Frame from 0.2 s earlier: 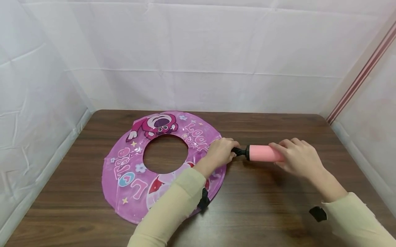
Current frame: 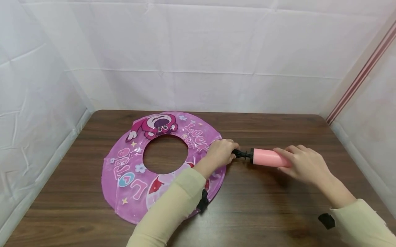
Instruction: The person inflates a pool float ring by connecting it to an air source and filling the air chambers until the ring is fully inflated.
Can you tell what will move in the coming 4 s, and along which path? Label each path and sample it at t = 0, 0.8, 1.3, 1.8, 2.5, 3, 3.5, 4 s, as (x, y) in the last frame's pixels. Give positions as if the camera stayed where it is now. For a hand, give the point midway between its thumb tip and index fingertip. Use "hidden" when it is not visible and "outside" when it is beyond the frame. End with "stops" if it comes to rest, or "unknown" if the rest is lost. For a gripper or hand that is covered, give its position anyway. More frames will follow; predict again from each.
pink hand air pump: (267, 158) (279, 160) (264, 154) (283, 156) (271, 154) (268, 155) (300, 158) (269, 153)
right hand: (270, 158) (284, 160) (265, 153) (287, 156) (273, 153) (269, 154) (305, 158) (271, 152)

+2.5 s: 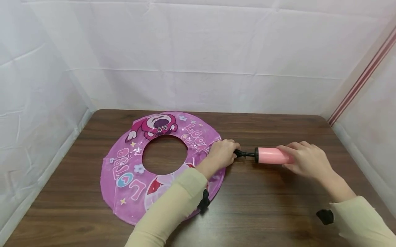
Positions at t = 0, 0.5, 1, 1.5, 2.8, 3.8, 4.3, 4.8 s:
pink hand air pump: (272, 156) (268, 157) (301, 161) (269, 155) (277, 158) (289, 158) (278, 160) (266, 160)
right hand: (273, 155) (270, 156) (306, 161) (271, 154) (279, 157) (294, 158) (281, 160) (266, 160)

